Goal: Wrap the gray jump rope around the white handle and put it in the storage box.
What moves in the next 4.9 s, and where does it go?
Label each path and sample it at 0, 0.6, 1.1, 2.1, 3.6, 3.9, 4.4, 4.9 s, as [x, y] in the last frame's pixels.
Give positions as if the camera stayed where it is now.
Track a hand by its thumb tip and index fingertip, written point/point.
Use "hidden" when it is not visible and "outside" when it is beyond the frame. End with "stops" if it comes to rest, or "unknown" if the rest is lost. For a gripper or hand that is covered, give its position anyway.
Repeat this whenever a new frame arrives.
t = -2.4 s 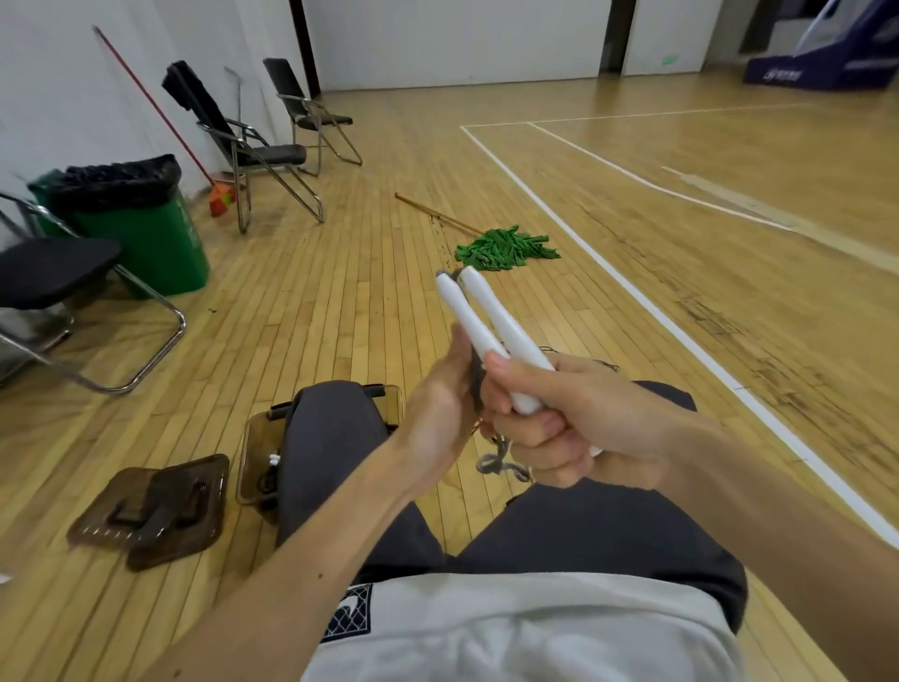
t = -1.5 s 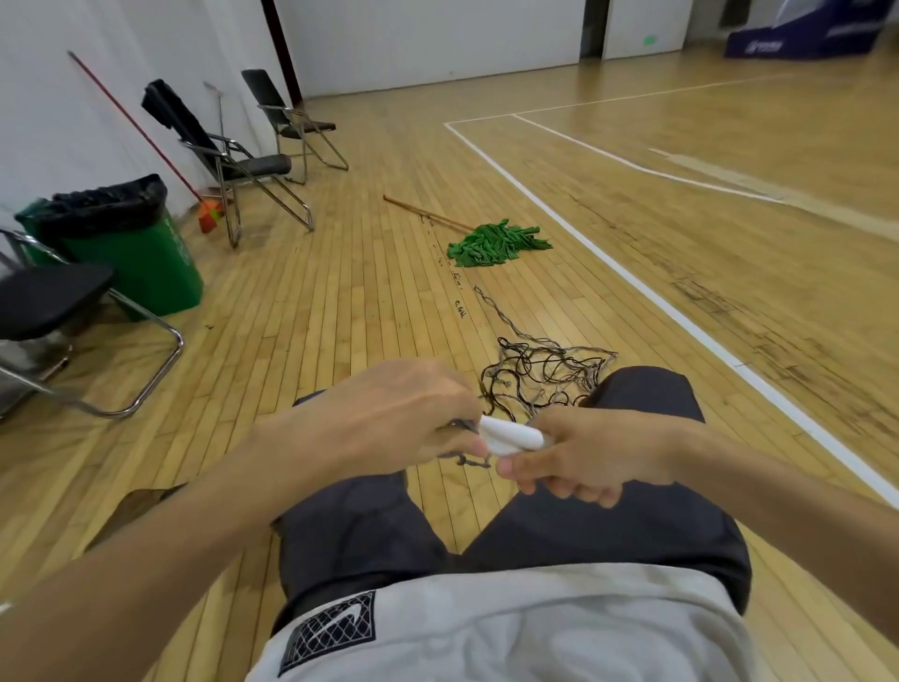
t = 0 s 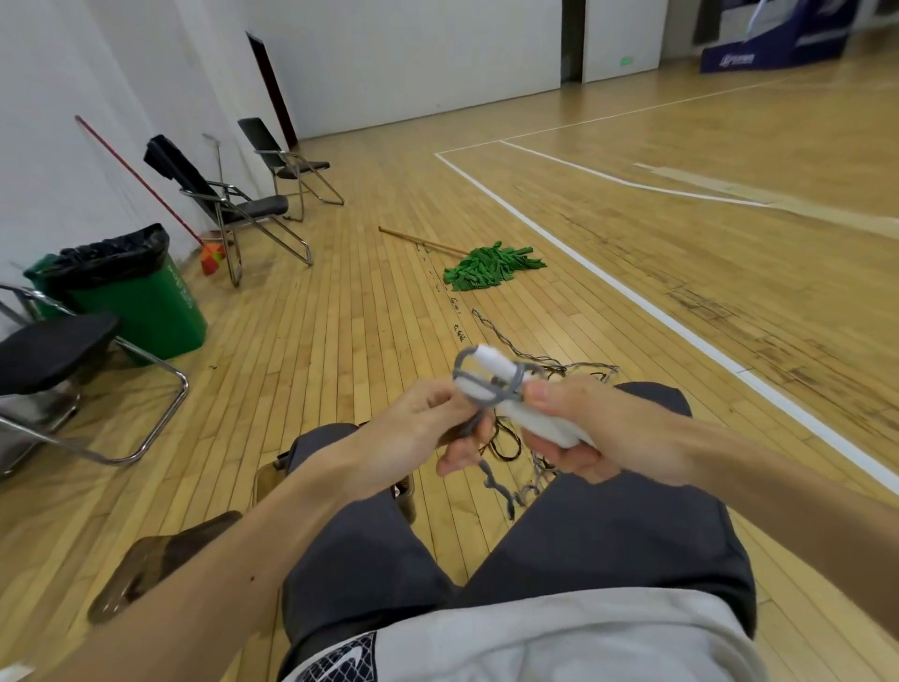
gray jump rope with white handles: [517, 397] [535, 354] [477, 404] [472, 385] [479, 433] [476, 445] [463, 417] [477, 362]
left hand: [493, 386]/[495, 440] [479, 410]/[465, 422] [482, 361]/[466, 365] [462, 388]/[473, 388] [481, 383]/[459, 397] [501, 360]/[486, 384] [497, 361]/[486, 397] [478, 352]/[466, 403]
right hand: [517, 387]/[552, 452] [532, 337]/[561, 397] [472, 386]/[524, 441] [452, 414]/[506, 451] [466, 470]/[517, 476] [462, 487]/[515, 493] [443, 478]/[501, 481] [445, 398]/[497, 422]

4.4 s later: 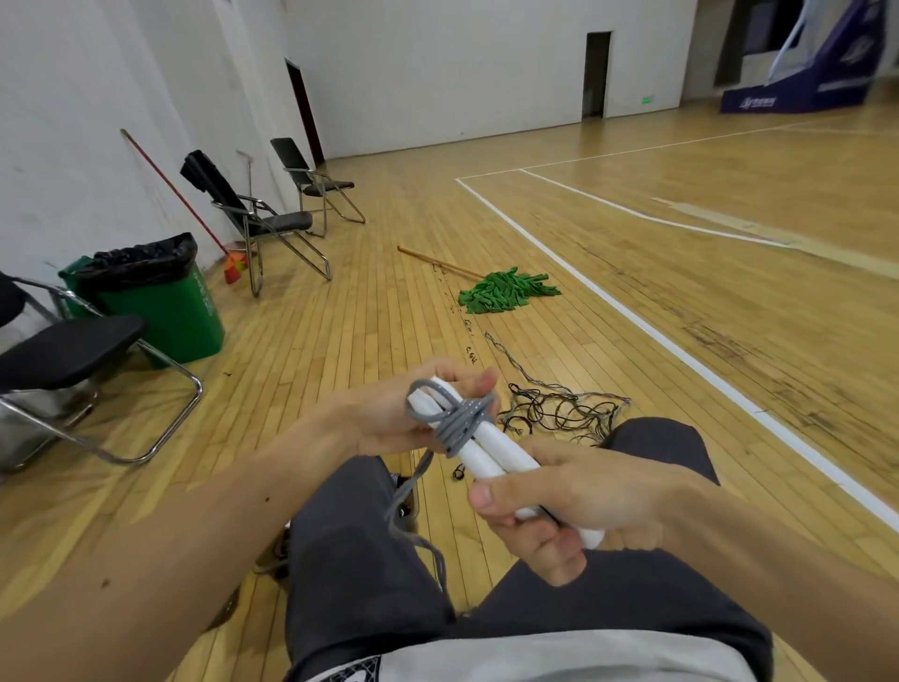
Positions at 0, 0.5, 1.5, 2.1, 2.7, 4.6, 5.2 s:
gray jump rope with white handles: [485, 444] [499, 391] [530, 385] [475, 448] [496, 395] [476, 441] [476, 433]
left hand: [520, 391]/[507, 426] [499, 381]/[485, 430] [481, 371]/[456, 377] [531, 377]/[517, 380] [514, 399]/[518, 398] [520, 388]/[502, 380] [499, 400]/[499, 422]
right hand: [462, 504]/[520, 511] [468, 425]/[518, 451] [495, 402]/[516, 420] [444, 492]/[489, 503] [459, 441]/[498, 459] [463, 491]/[501, 495] [466, 509]/[506, 491]

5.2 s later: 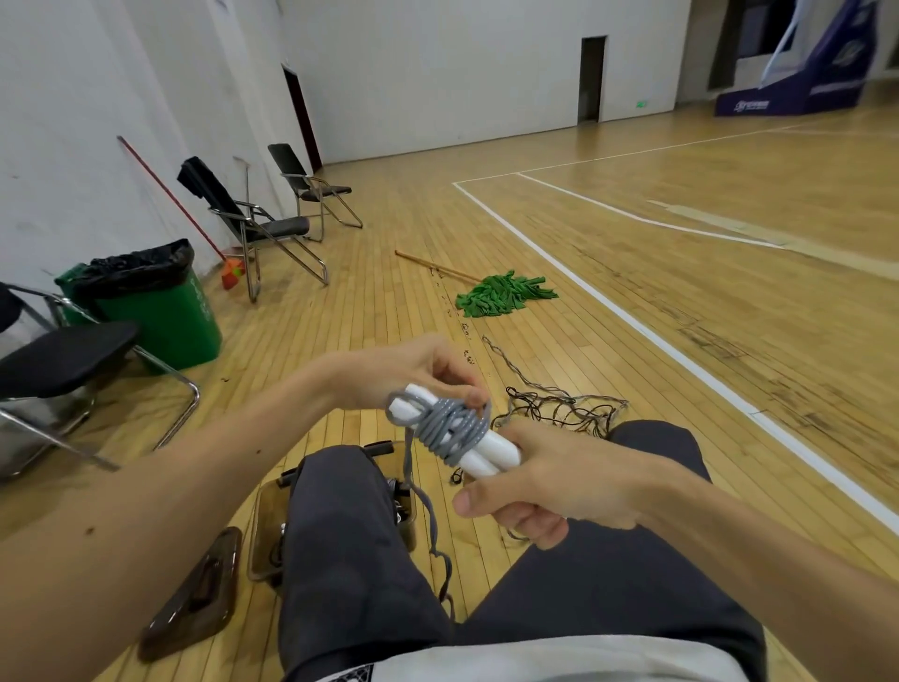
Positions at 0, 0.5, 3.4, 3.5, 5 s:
gray jump rope with white handles: [466, 439] [501, 379] [466, 395] [479, 385] [470, 471]
left hand: [490, 406]/[489, 427] [488, 386]/[487, 434] [457, 384]/[483, 404] [463, 382]/[467, 420] [512, 424]/[492, 412]
right hand: [456, 515]/[495, 497] [469, 422]/[486, 429] [435, 421]/[434, 450] [441, 425]/[444, 442] [489, 515]/[510, 523]

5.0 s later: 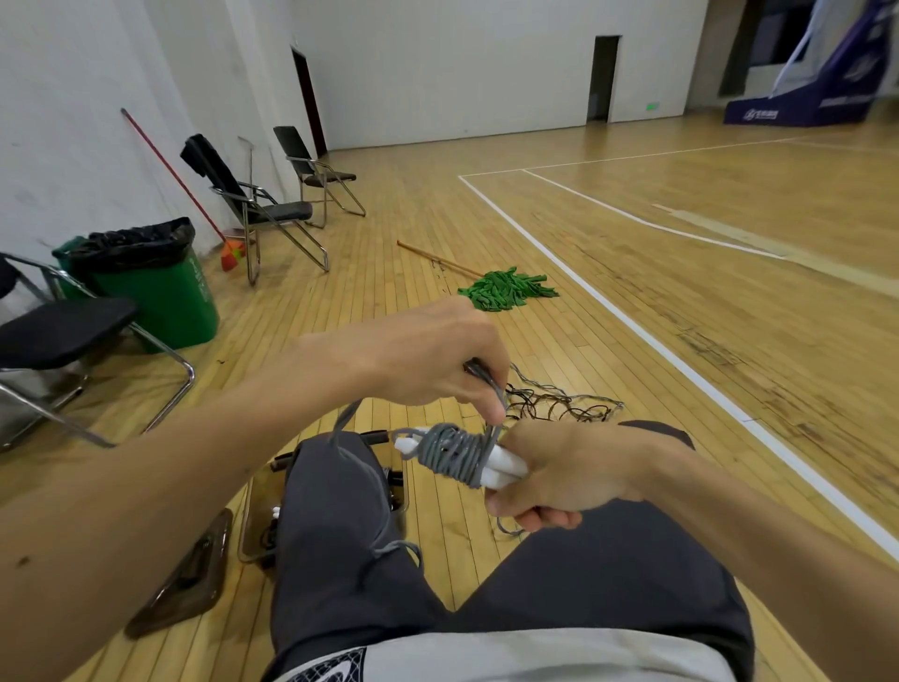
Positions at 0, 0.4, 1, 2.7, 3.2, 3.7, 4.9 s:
gray jump rope with white handles: [473, 460] [460, 467] [474, 384] [467, 451] [461, 397] [452, 366] [475, 415]
left hand: [518, 415]/[498, 403] [502, 412]/[495, 415] [447, 378]/[456, 381] [514, 414]/[498, 402] unknown
right hand: [490, 504]/[511, 514] [478, 518]/[493, 519] [455, 452]/[426, 434] [494, 485]/[528, 491] [483, 454]/[497, 466] [469, 416]/[470, 401] [490, 443]/[516, 451]

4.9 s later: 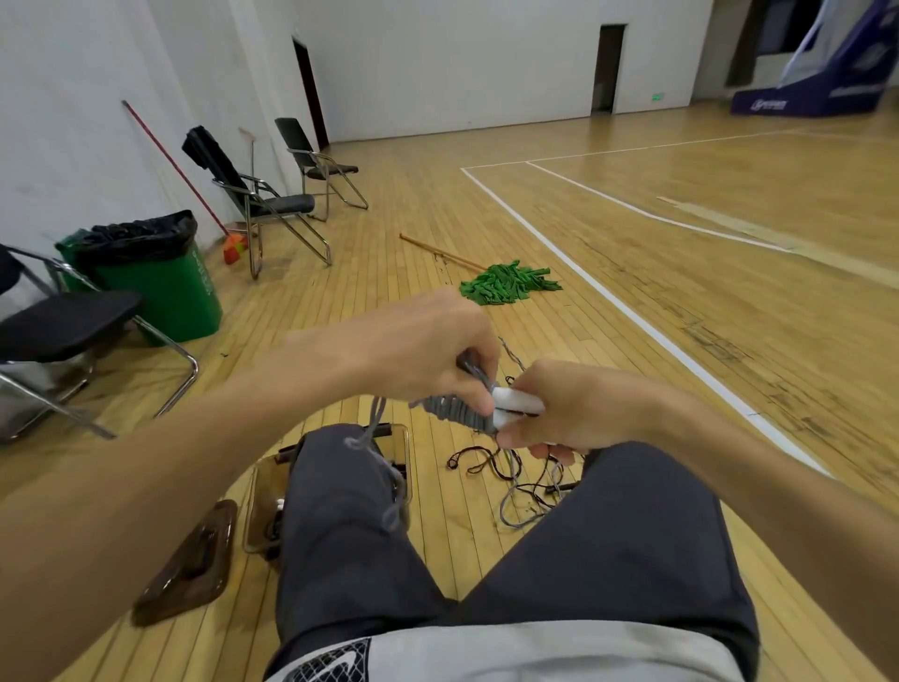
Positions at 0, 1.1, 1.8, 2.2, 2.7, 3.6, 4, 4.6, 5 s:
gray jump rope with white handles: [480, 408] [465, 348] [502, 355] [489, 401] [453, 436] [465, 349] [500, 352] [485, 413] [455, 443]
left hand: [507, 403]/[491, 386] [476, 359]/[484, 382] [489, 427]/[453, 445] [492, 414]/[475, 390] [505, 425]/[488, 391] [471, 365]/[473, 399] [505, 425]/[480, 454] [490, 395]/[473, 394] [494, 400]/[476, 364]
right hand: [496, 436]/[522, 444] [477, 369]/[489, 403] [504, 360]/[520, 391] [472, 417]/[512, 439] [454, 456]/[524, 457] [474, 367]/[488, 400] [497, 359]/[526, 392] [476, 431]/[518, 441] [455, 456]/[526, 456]

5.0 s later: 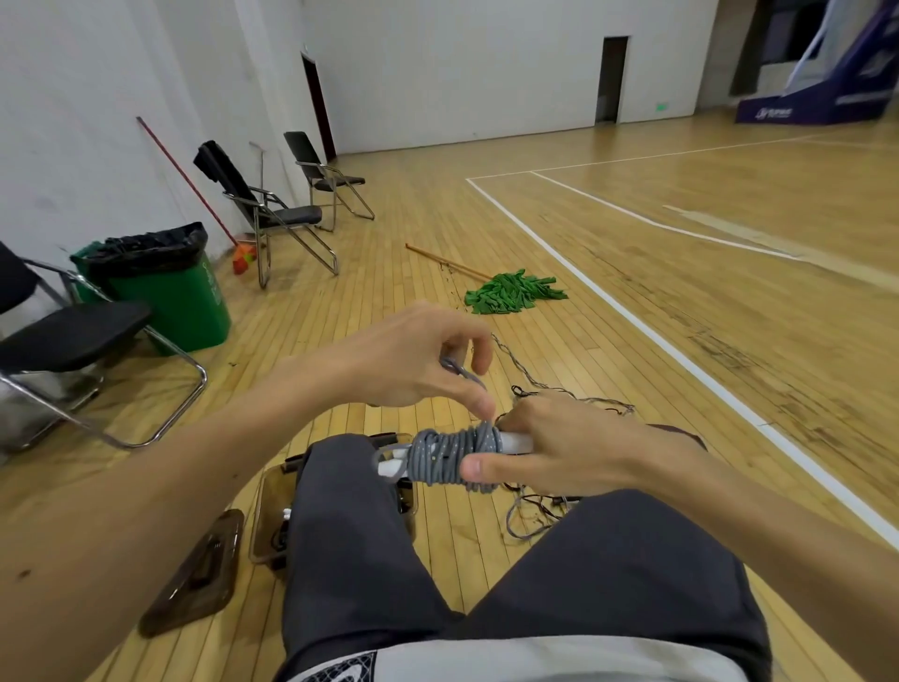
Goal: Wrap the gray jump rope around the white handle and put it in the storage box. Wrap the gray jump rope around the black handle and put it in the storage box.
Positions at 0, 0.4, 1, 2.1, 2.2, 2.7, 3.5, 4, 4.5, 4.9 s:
gray jump rope with white handles: [461, 456] [468, 362] [408, 347] [284, 471] [290, 475] [294, 487] hidden hidden hidden hidden
gray jump rope with black handles: hidden hidden [545, 553] [545, 553] [545, 553] [545, 553] [553, 552] [541, 554] [515, 443] [531, 354]
left hand: [500, 411]/[482, 375] [456, 357]/[466, 362] [398, 355]/[412, 360] [304, 478]/[295, 483] [303, 479]/[296, 483] [330, 446]/[327, 445] [528, 526]/[536, 520] [523, 543]/[524, 547] [512, 393]/[532, 409] [534, 311]/[533, 331]
right hand: [461, 467]/[532, 468] [479, 345]/[495, 412] [407, 364]/[439, 375] [309, 491]/[307, 473] [308, 497]/[307, 477] [341, 459]/[336, 466] [565, 537]/[560, 536] [544, 501]/[546, 514] [504, 431]/[508, 441] [531, 376]/[569, 364]

